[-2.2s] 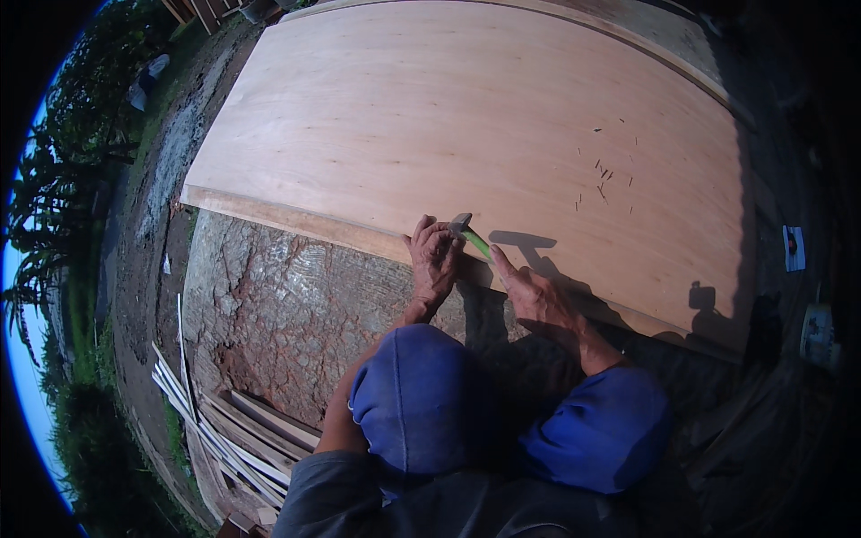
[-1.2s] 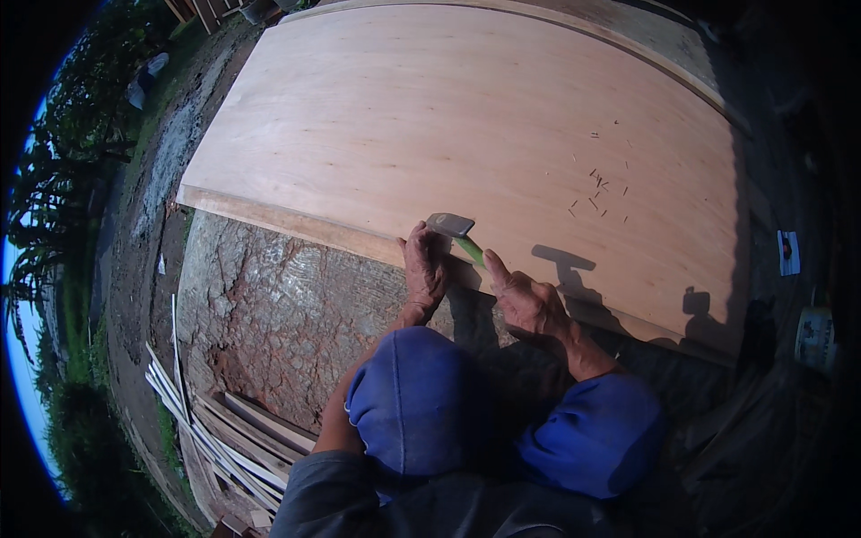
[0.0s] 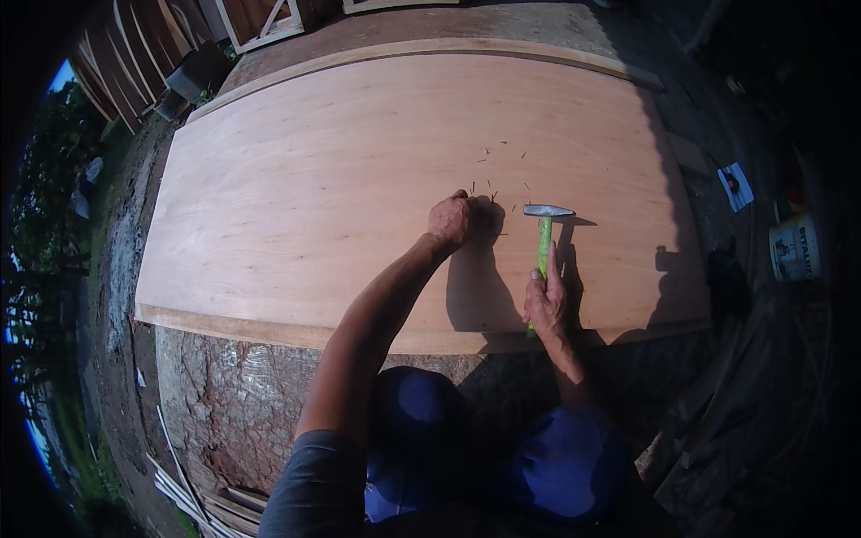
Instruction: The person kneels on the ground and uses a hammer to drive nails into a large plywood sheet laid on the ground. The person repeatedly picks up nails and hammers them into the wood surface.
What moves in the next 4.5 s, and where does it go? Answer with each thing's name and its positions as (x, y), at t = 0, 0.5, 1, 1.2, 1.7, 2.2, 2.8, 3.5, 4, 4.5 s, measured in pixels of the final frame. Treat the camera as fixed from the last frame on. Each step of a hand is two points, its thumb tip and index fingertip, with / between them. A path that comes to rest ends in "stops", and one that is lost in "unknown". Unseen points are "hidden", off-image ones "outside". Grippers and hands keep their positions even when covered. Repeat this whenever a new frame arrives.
green-handled hammer: (545, 247) (537, 243) (355, 319) (366, 311) (341, 314) (341, 316) (342, 323) (441, 306) stops
left hand: (465, 219)/(468, 207) (306, 280)/(308, 273) (319, 314)/(318, 309) (329, 313)/(326, 308) (335, 312)/(330, 309) (323, 320)/(314, 305) (320, 325)/(311, 308) (322, 317)/(314, 304) (371, 310)/(374, 297) (354, 349)/(354, 337)
right hand: (532, 272)/(551, 245) (527, 269)/(543, 239) (402, 339)/(375, 308) (402, 339)/(379, 302) (386, 340)/(355, 307) (380, 344)/(350, 312) (368, 349)/(348, 321) (471, 287)/(464, 272) (478, 228)/(476, 223) (488, 212)/(487, 206)

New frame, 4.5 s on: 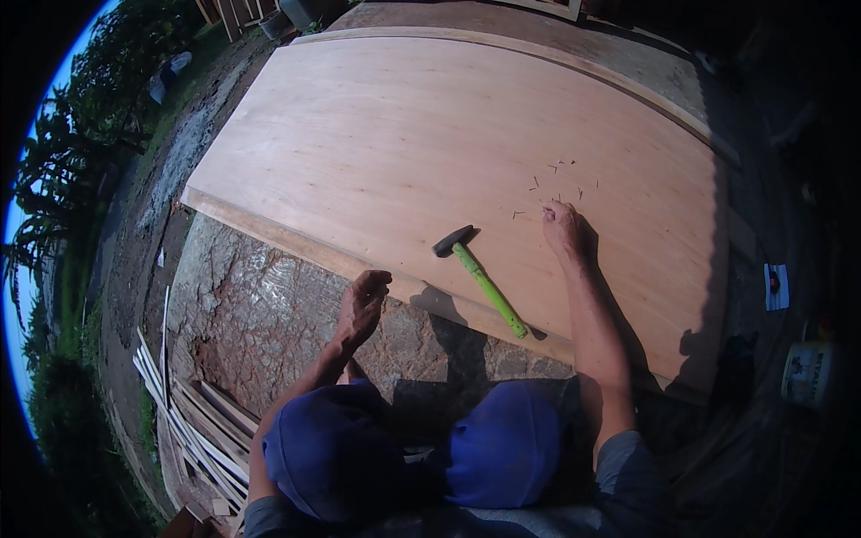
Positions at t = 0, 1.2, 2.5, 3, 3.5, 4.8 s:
green-handled hammer: (480, 277) (480, 277) (357, 207) (299, 218) (294, 216) (382, 213)
left hand: (386, 290)/(390, 279) (446, 259)/(453, 258) (308, 222)/(308, 220) (311, 226)/(309, 223) (301, 227)/(298, 215) (292, 227)/(291, 219)
right hand: (551, 215)/(553, 210) (534, 223)/(539, 223) (368, 223)/(372, 204) (333, 248)/(314, 216) (331, 246)/(309, 213) (543, 197)/(548, 197)

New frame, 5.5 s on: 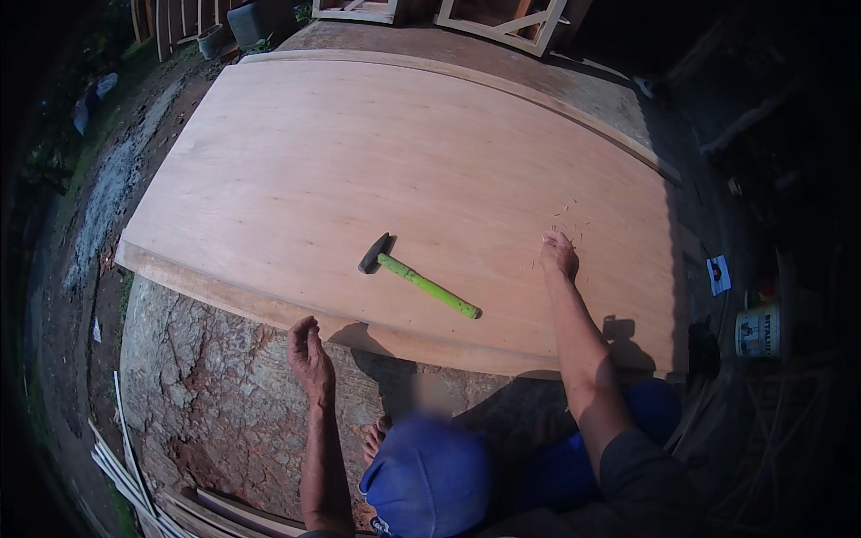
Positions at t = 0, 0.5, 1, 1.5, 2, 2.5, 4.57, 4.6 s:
green-handled hammer: (416, 278) (416, 278) (416, 278) (416, 278) (416, 278) (407, 274) (265, 277) (266, 275)
small metal nail: hidden hidden hidden (462, 241) (355, 293) (255, 275) hidden hidden
left hand: (313, 328)/(313, 319) (346, 333)/(346, 324) (359, 343)/(360, 333) (383, 303)/(383, 293) (349, 292)/(353, 289) (254, 274)/(251, 270) (261, 280)/(233, 285) unknown
right hand: (547, 240)/(547, 235) (548, 241)/(546, 236) (546, 249)/(546, 249) (463, 243)/(464, 243) (355, 288)/(359, 276) (419, 294)/(425, 278) (294, 304)/(272, 271) (295, 302)/(274, 270)

